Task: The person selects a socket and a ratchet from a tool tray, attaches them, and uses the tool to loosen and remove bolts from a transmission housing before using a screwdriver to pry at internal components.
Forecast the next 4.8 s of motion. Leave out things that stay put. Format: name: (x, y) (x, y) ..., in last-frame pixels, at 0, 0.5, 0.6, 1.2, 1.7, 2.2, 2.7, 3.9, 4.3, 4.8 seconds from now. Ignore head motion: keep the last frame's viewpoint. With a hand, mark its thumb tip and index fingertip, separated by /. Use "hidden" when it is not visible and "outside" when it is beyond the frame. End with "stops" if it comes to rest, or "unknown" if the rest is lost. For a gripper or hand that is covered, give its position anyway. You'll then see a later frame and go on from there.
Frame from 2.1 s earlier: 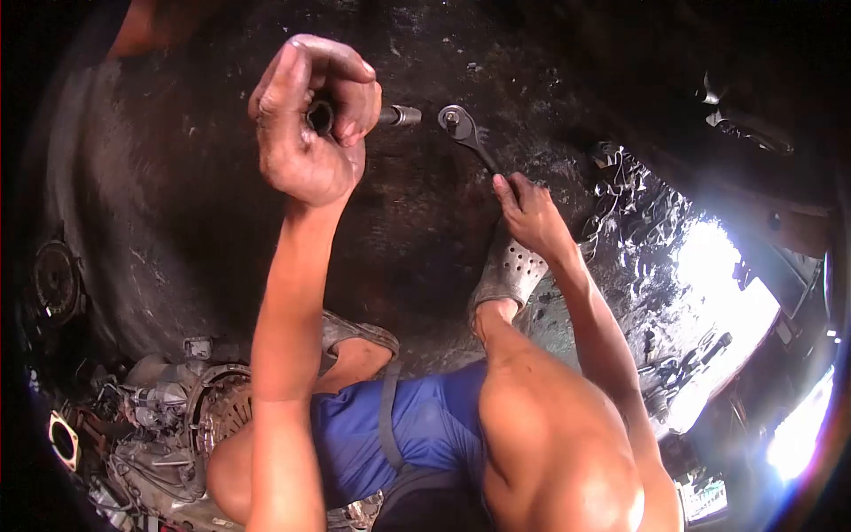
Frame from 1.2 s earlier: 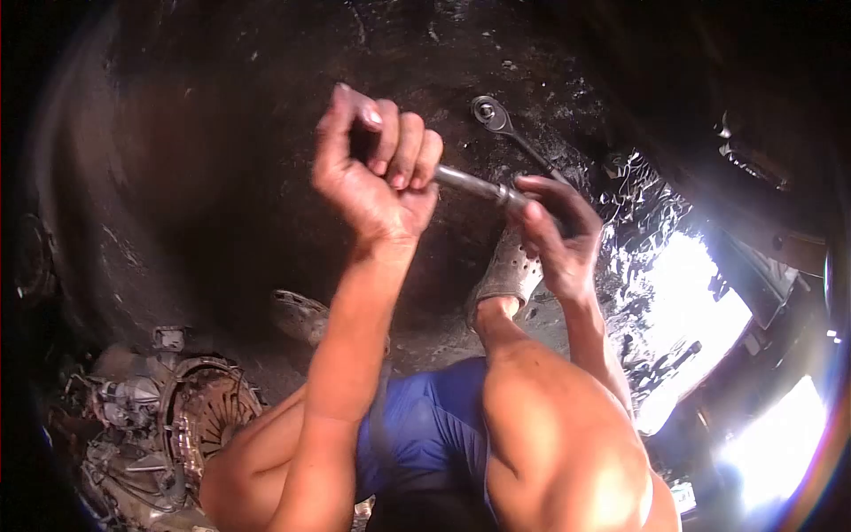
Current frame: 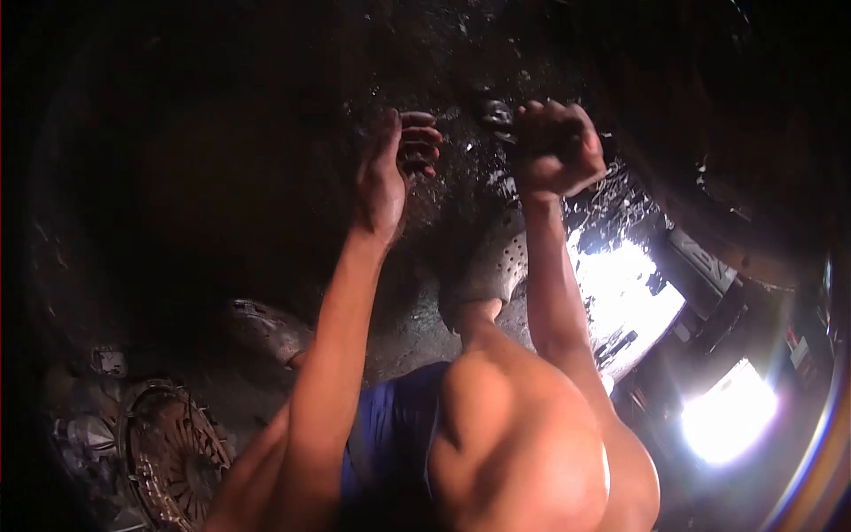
metal ratchet wrench: (508, 144) (508, 144) (508, 144) (508, 144) (508, 144) (520, 161) (528, 180) (514, 208) (542, 198) (482, 203)
extension bar with socket: (543, 133) (534, 120) (553, 125) (624, 125) (660, 227) (645, 264) (588, 219) (576, 270) (578, 274) (620, 238)
left hand: (388, 112)/(429, 121) (384, 111)/(420, 119) (378, 108)/(414, 116) (438, 146)/(446, 153) (543, 196)/(546, 182) (537, 180)/(538, 174) (554, 209)/(551, 202) (513, 116)/(505, 95) (606, 110)/(583, 98) (441, 90)/(503, 80)
right hand: (607, 135)/(550, 119) (605, 133)/(555, 118) (645, 144)/(591, 126) (716, 181)/(658, 148) (695, 239)/(666, 238) (663, 271)/(634, 266) (575, 226)/(578, 202) (570, 282)/(523, 297) (570, 284)/(525, 298) (619, 218)/(593, 218)

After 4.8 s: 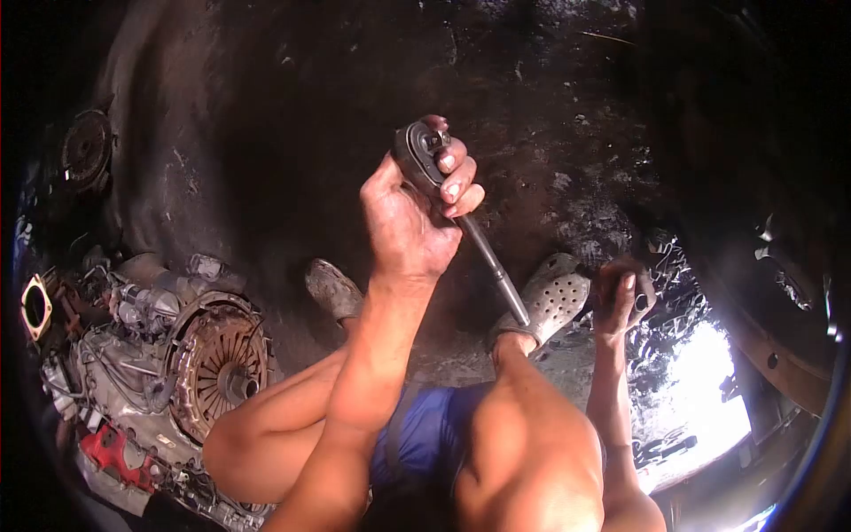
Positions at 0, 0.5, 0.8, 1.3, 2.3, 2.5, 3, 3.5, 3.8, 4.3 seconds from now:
metal ratchet wrench: (465, 221) (475, 226) (506, 257) (550, 309) (527, 346) (536, 345) (489, 428) (515, 473) (483, 403) (464, 409)
extension bar with socket: (632, 295) (595, 229) (644, 214) (751, 306) (722, 434) (736, 382) (730, 233) (716, 274) (695, 371) (720, 383)
left hand: (401, 133)/(439, 123) (392, 99)/(451, 129) (441, 95)/(517, 155) (445, 98)/(553, 181) (433, 155)/(617, 179) (446, 185)/(622, 175) (418, 383)/(580, 205) outside/(613, 244) (571, 413)/(591, 340) (542, 437)/(523, 356)
right hand: (630, 271)/(609, 267) (570, 201)/(575, 218) (689, 195)/(631, 181) unknown

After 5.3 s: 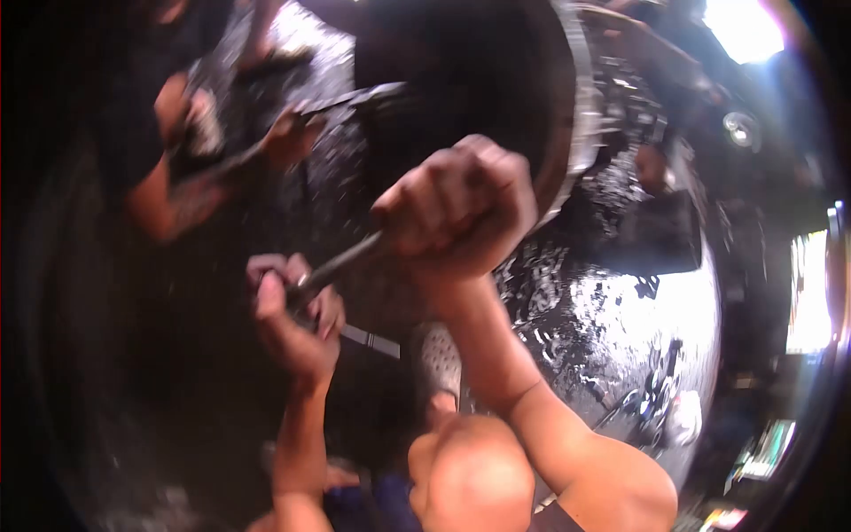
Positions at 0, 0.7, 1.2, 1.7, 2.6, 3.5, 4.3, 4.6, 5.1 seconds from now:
metal ratchet wrench: (335, 327) (289, 319) (290, 301) (335, 279) (429, 292) (434, 308) (412, 211) (416, 216) (421, 201)
extension bar with socket: (379, 243) (327, 195) (306, 202) (286, 209) (351, 242) (435, 236) (447, 166) (452, 165) (452, 150)
left hand: (259, 276)/(285, 278) (221, 248)/(250, 225) (232, 260)/(244, 244) (266, 240)/(296, 220) (298, 197)/(311, 205) (443, 227)/(434, 209) (424, 155)/(414, 157) (431, 152)/(420, 152) (436, 137)/(420, 129)
right hand: (493, 147)/(487, 210) (402, 111)/(404, 144) (285, 287)/(288, 321) (331, 276)/(351, 309) (419, 309)/(411, 316) (430, 326)/(432, 312) (405, 246)/(403, 240) (408, 262)/(409, 256) (422, 245)/(416, 248)

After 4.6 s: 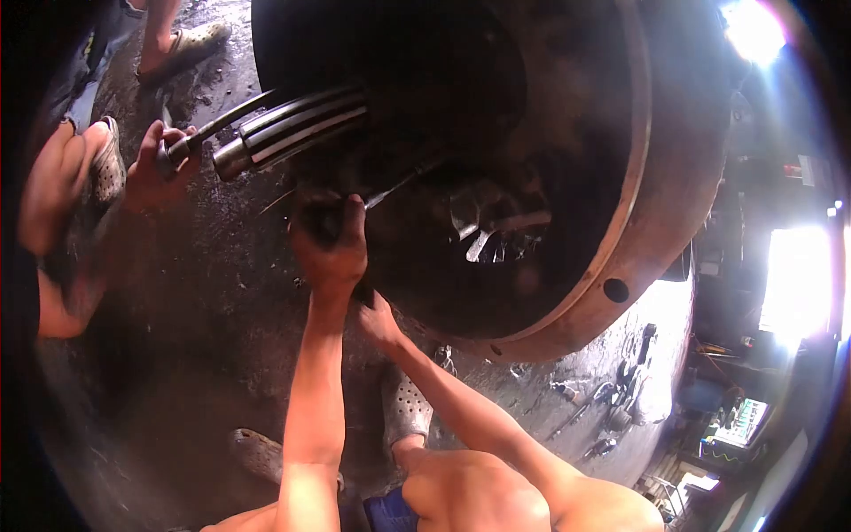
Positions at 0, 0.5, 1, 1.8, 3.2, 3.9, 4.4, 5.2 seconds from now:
metal ratchet wrench: (351, 263) (350, 265) (354, 271) (361, 281) (362, 274) (342, 258) (356, 271) (357, 262)
extension bar with socket: (396, 186) (392, 181) (388, 179) (369, 196) (388, 182) (397, 171) (400, 186) (398, 190)
left hand: (356, 200)/(340, 202) (361, 179)/(338, 163) (351, 182)/(349, 181) (337, 192)/(341, 193) (346, 174)/(342, 178) (357, 172)/(344, 180) (368, 197)/(354, 201) (370, 201)/(362, 199)
right hand: (352, 301)/(353, 289) (361, 311)/(355, 307) (377, 344)/(383, 331) (389, 350)/(393, 341) (376, 324)/(374, 321) (341, 310)/(340, 305) (357, 316)/(367, 294) (350, 301)/(351, 285)

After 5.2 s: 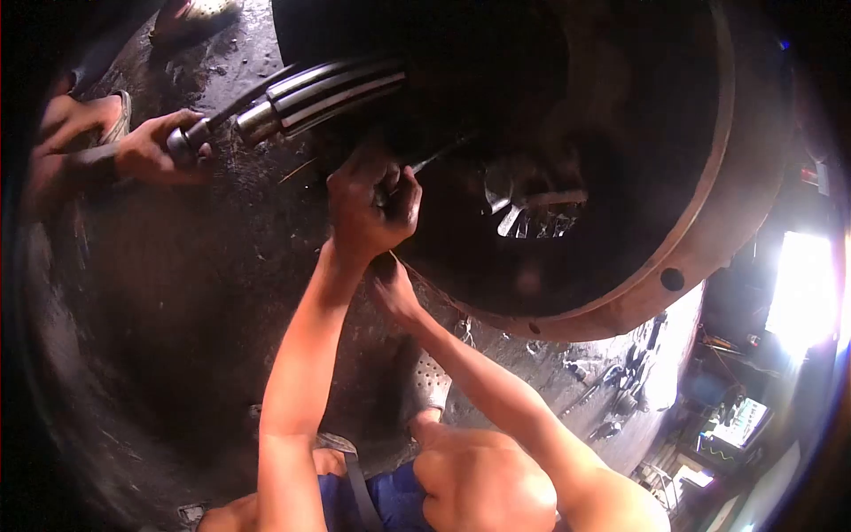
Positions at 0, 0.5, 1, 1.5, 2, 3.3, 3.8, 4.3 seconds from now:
metal ratchet wrench: (383, 233) (390, 237) (398, 242) (371, 218) (380, 231) (391, 235) (394, 242) (372, 226)
left hand: (403, 170)/(395, 168) (382, 140)/(376, 138) (376, 145)/(374, 145) (389, 162)/(381, 166) (403, 160)/(390, 161) (374, 134)/(377, 137) (381, 152)/(372, 150) (411, 176)/(412, 167)
right hand: (372, 273)/(373, 256) (414, 330)/(419, 322) (422, 329)/(430, 322) (355, 271)/(358, 254) (369, 279)/(366, 257) (416, 331)/(417, 321) (413, 310)/(416, 294) (341, 238)/(335, 226)

